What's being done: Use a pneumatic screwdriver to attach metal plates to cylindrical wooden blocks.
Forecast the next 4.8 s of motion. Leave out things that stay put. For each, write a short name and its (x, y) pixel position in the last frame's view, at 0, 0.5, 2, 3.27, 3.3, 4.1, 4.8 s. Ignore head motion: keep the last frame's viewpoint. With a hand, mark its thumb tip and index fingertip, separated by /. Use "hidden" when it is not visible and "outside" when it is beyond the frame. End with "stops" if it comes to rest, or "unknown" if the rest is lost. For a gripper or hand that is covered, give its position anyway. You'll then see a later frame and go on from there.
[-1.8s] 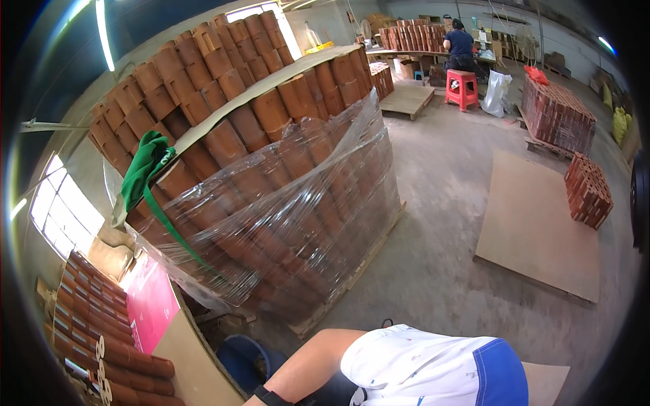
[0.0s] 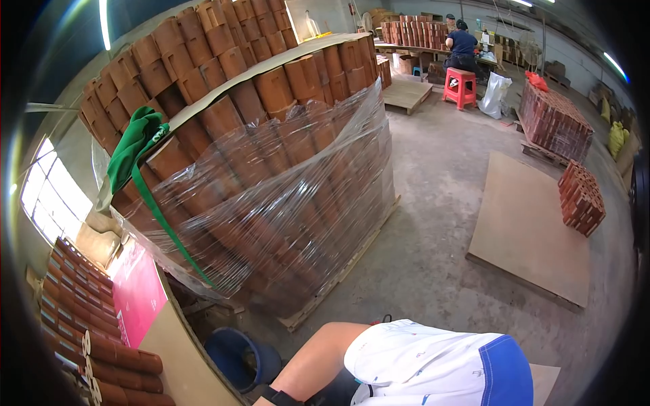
right hand: outside outside outside outside outside (91, 344)/(88, 359) (74, 342)/(83, 363)

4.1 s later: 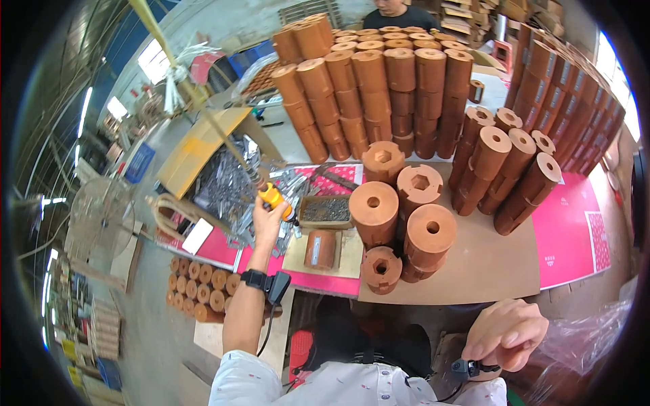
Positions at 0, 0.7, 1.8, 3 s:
yellow pneumatic screwdriver: (273, 199) (268, 200) (282, 212) hidden
left hand: (285, 203)/(273, 192) (280, 207)/(264, 197) (296, 222)/(294, 218) (517, 296)/(526, 282)
right hand: (501, 369)/(499, 343) (536, 317)/(519, 277) (505, 321)/(502, 293) (437, 390)/(443, 380)

